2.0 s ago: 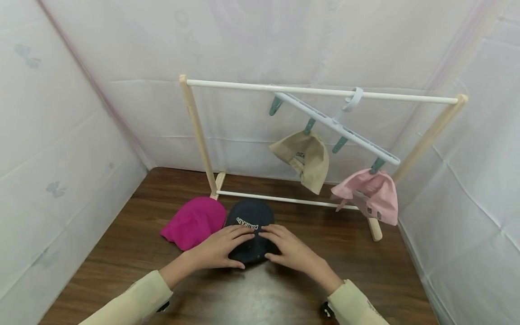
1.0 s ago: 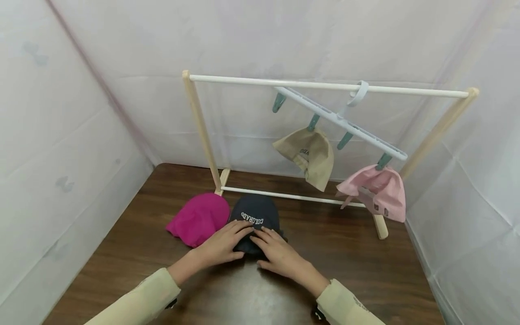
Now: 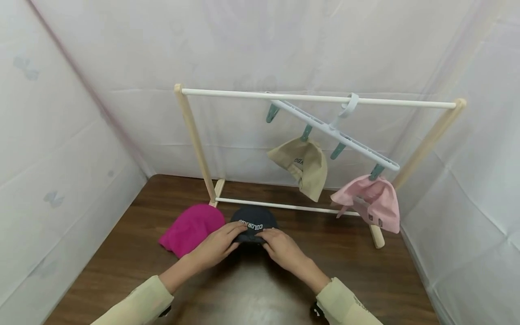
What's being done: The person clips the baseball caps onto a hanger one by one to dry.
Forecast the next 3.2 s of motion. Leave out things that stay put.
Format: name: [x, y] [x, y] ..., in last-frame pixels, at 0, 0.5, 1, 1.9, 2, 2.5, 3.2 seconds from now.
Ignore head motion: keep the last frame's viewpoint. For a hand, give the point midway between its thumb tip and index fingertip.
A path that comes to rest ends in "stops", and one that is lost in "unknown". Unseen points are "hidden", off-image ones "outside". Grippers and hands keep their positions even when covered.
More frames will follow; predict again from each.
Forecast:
black baseball cap: [253, 226] [260, 228] [274, 227] [301, 216] [305, 217] [318, 215] [337, 209]
left hand: [237, 237] [243, 216] [259, 207] [286, 199] [289, 197] [304, 192] [326, 160]
right hand: [251, 240] [265, 224] [280, 216] [308, 205] [311, 203] [328, 200] [347, 192]

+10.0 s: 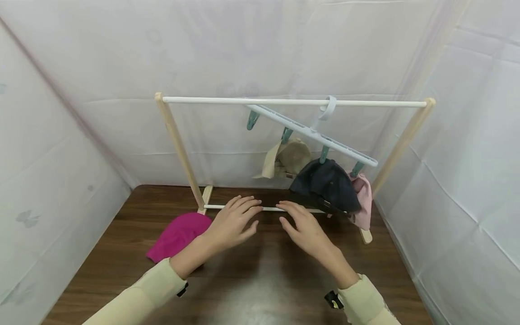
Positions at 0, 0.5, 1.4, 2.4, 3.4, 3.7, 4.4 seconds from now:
magenta baseball cap: [180, 234] [180, 234] [180, 234] [199, 251] stops
left hand: [253, 216] [239, 218] [199, 214] [174, 249] [164, 265] [167, 264] [158, 257]
right hand: [271, 212] [261, 215] [237, 233] [201, 255] [181, 275] [177, 281] [172, 266]

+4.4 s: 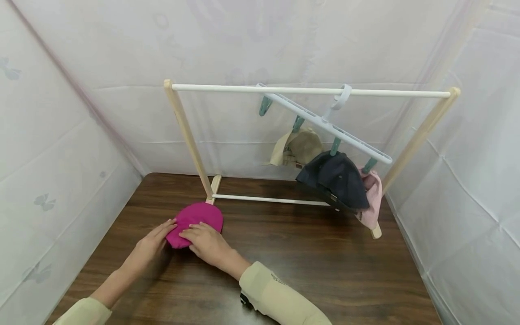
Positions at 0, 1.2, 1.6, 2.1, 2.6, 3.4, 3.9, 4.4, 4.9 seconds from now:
magenta baseball cap: [195, 225] [193, 215] [206, 210] [211, 206] [220, 202] [234, 194] [242, 189] [249, 180] [256, 169]
left hand: [164, 231] [170, 197] [184, 199] [186, 186] [197, 175] [219, 166] [227, 159] [236, 149] [244, 137]
right hand: [177, 241] [190, 199] [201, 191] [213, 186] [218, 182] [235, 172] [245, 166] [254, 155] [261, 145]

